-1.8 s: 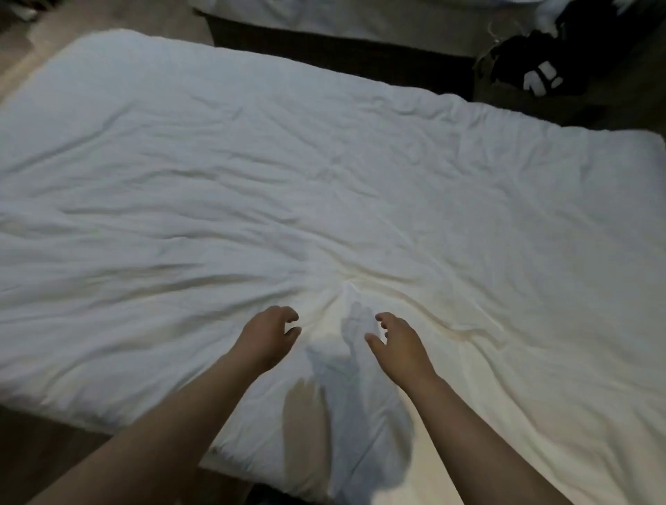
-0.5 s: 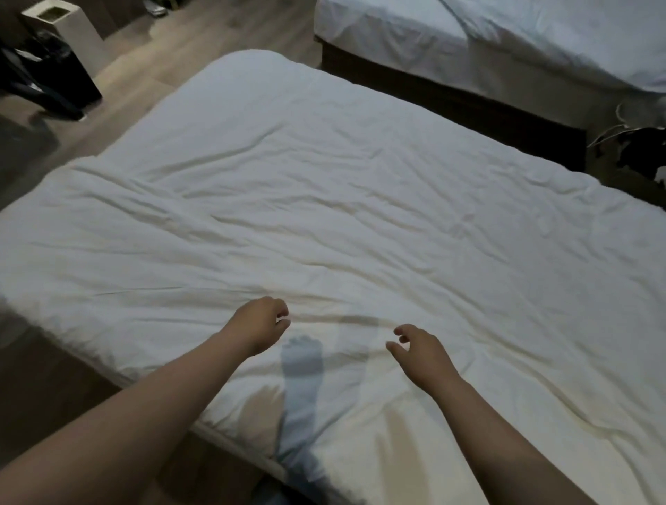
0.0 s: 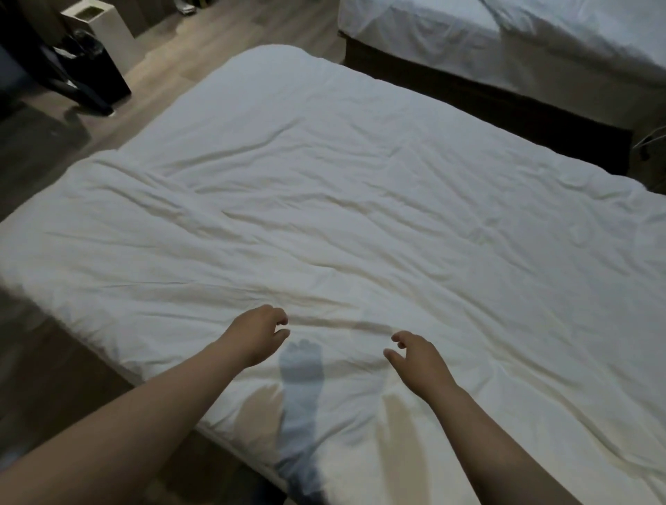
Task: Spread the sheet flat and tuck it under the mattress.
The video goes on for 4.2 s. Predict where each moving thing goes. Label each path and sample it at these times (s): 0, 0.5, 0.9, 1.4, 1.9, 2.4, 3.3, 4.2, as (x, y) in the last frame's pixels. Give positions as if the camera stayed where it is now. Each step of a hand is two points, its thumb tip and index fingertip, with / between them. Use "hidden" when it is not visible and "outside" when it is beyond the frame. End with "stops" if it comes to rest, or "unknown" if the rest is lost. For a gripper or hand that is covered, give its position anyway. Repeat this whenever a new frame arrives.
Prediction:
white bed sheet: (375, 260) (375, 260) (343, 243) (338, 238) (331, 229) (321, 219) (286, 208) (231, 179)
left hand: (288, 323)/(287, 314) (290, 270)/(290, 252) (292, 259)/(280, 259) (292, 257)/(290, 238) (269, 233)/(254, 227) (254, 206)/(245, 207) (207, 213)/(189, 198) (194, 289)/(191, 277)
right hand: (386, 345)/(392, 334) (355, 297)/(366, 286) (349, 292)/(355, 296) (329, 279)/(354, 265) (304, 254)/(325, 256) (304, 234)/(315, 241) (270, 216)/(273, 218) (239, 285)/(248, 273)

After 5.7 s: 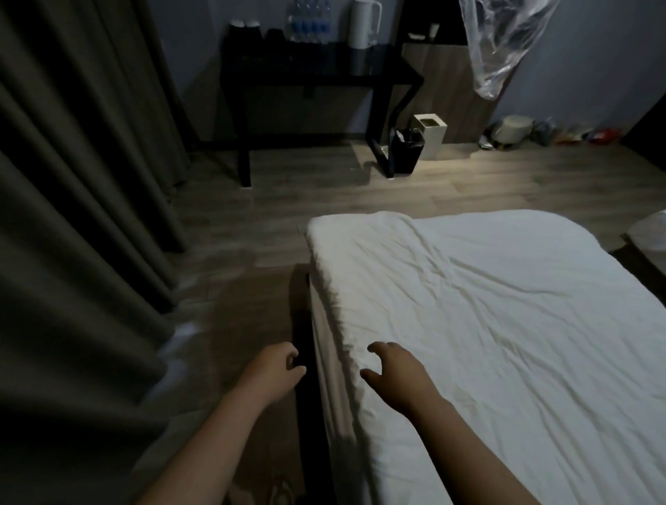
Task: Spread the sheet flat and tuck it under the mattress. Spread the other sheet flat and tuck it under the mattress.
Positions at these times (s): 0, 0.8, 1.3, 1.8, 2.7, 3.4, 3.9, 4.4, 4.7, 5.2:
left hand: (304, 363)/(297, 354) (243, 225)/(240, 221) (224, 172)/(222, 170) (210, 132)/(213, 131) (285, 92)/(287, 94) (331, 81)/(336, 84) (395, 81)/(400, 84) (443, 79)/(446, 82) (465, 75)/(469, 80) (511, 82)/(514, 87)
right hand: (363, 365)/(368, 342) (290, 213)/(296, 203) (267, 167)/(271, 161) (244, 136)/(254, 134) (307, 100)/(316, 103) (343, 93)/(354, 98) (406, 94)/(415, 100) (449, 91)/(457, 98) (470, 88)/(477, 95) (518, 97)/(526, 104)

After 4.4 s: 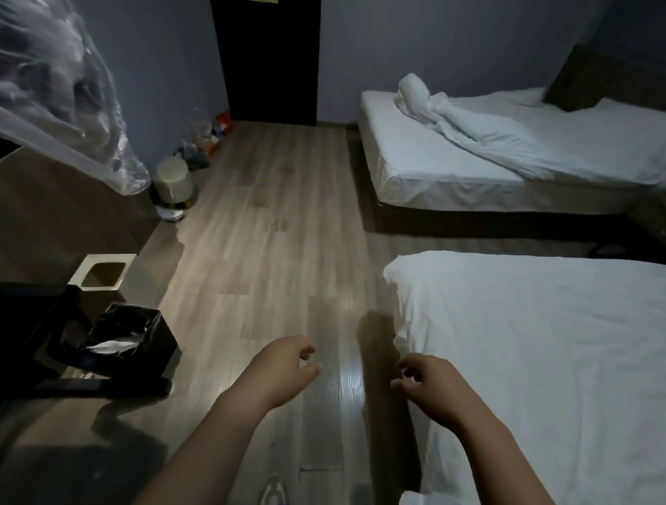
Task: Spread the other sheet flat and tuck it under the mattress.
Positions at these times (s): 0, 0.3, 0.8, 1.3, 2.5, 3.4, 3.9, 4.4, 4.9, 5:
white bed sheet: (562, 380) (562, 380) (562, 380) (562, 380) (562, 380) (562, 380) (562, 380) (473, 291) (472, 271) (476, 261)
left hand: (321, 361)/(316, 348) (306, 294)/(305, 286) (325, 221)/(324, 218) (332, 187)/(332, 188) (396, 154)/(398, 157) (419, 193)/(418, 196) (416, 236)/(411, 240) (409, 254)/(401, 258) (406, 238)/(404, 238) (410, 232)/(409, 233)
right hand: (391, 378)/(395, 360) (365, 314)/(372, 304) (374, 238)/(379, 233) (376, 200)/(380, 200) (422, 175)/(428, 181) (410, 198)/(413, 209) (397, 232)/(399, 242) (389, 249)/(391, 259) (390, 236)/(389, 245) (391, 228)/(391, 236)

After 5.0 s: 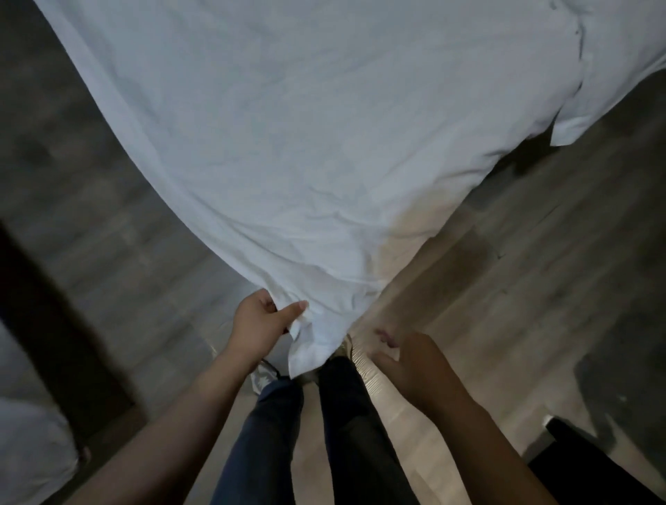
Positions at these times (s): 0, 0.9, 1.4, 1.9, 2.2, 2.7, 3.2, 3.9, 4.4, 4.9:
white bed sheet: (333, 120) outside outside outside outside outside outside outside outside outside
left hand: (305, 305)/(298, 307) (391, 153)/(357, 156) (408, 158)/(384, 73) outside/(297, 25) unknown
right hand: (368, 345)/(371, 332) (465, 300)/(473, 290) (655, 172)/outside outside unknown

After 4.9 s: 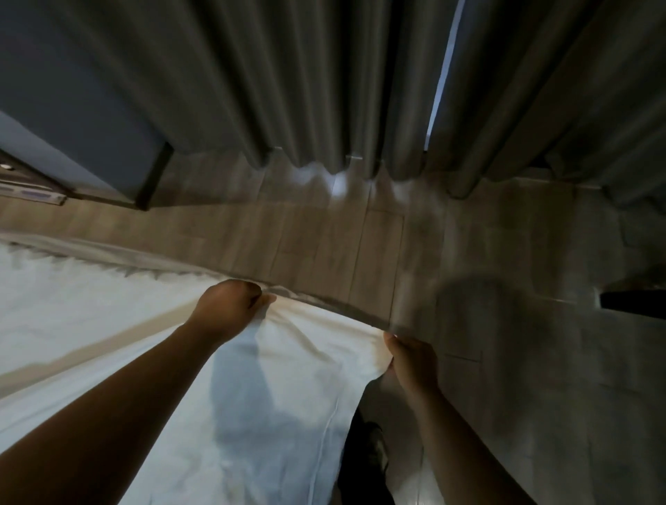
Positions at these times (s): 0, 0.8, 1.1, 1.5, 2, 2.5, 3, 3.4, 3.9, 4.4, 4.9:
white bed sheet: (198, 396) (222, 382) (217, 394) (212, 409) (91, 424) stops
left hand: (273, 288)/(245, 309) (282, 291)/(272, 300) (279, 294)/(276, 293) (280, 319)/(275, 310) (265, 424)/(270, 389) outside outside outside (653, 338)/(609, 301) (466, 130)/(445, 122) (368, 38)/(341, 50)
right hand: (387, 333)/(381, 351) (359, 318)/(355, 328) (344, 357)/(341, 377) (369, 393)/(368, 407) (354, 451)/(364, 435) outside outside outside outside (580, 73)/(557, 66) outside

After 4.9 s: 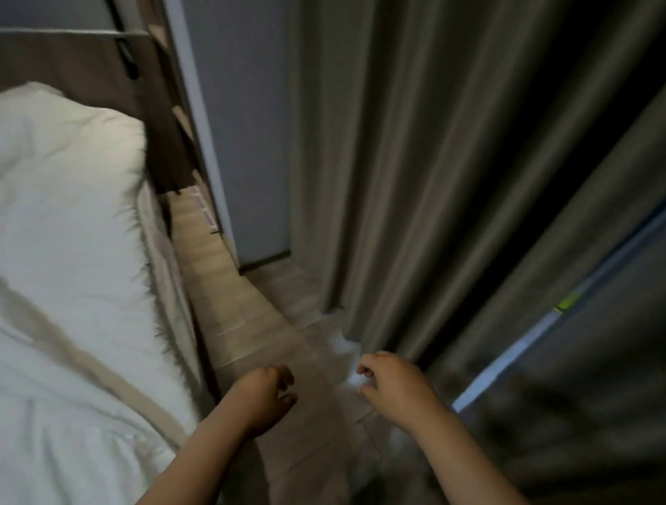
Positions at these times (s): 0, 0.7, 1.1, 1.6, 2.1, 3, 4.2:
white bed sheet: (68, 312) (68, 312) (68, 312) (68, 312) (68, 312) (68, 312) (7, 290)
left hand: (296, 389)/(293, 373) (179, 336)/(174, 334) (112, 339)/(104, 342) (81, 324)/(75, 331) (66, 355)/(58, 369) (88, 371)/(70, 395) (103, 350)/(113, 345)
right hand: (351, 376)/(351, 360) (217, 298)/(214, 292) (150, 288)/(144, 288) (95, 261)/(83, 264) (64, 286)/(54, 293) (27, 339)/(0, 357) (65, 295)/(75, 285)

